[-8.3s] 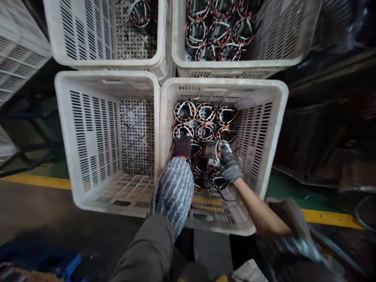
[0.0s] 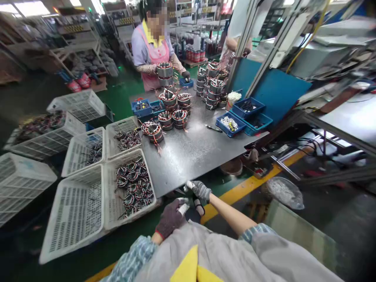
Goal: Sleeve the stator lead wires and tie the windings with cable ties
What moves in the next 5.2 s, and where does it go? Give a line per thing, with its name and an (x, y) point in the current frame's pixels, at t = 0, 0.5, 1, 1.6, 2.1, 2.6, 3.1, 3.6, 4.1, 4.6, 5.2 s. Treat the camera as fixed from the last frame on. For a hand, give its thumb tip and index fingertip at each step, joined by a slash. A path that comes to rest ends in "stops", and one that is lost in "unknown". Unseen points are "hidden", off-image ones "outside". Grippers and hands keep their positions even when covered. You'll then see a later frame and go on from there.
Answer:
stator with loose lead wires: (184, 101) (184, 101) (184, 101) (184, 101) (184, 101) (186, 102) (200, 115) (215, 119) (219, 112) (214, 121) (206, 130)
right hand: (181, 180)/(188, 192) (203, 159)/(207, 168) (197, 150)/(199, 156) (211, 145)/(208, 148) (211, 147)/(205, 147) (209, 148)/(205, 146) (210, 146)/(205, 145) (213, 143)/(208, 144) unknown

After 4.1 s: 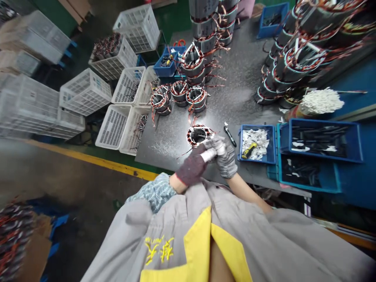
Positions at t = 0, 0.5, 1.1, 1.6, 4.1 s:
stator with loose lead wires: (200, 137) (202, 137) (199, 136) (202, 136) (208, 136)
left hand: (215, 149)/(220, 143) (196, 144)/(193, 137) (193, 141)/(190, 137) (196, 133)/(195, 129) (212, 133)/(212, 130)

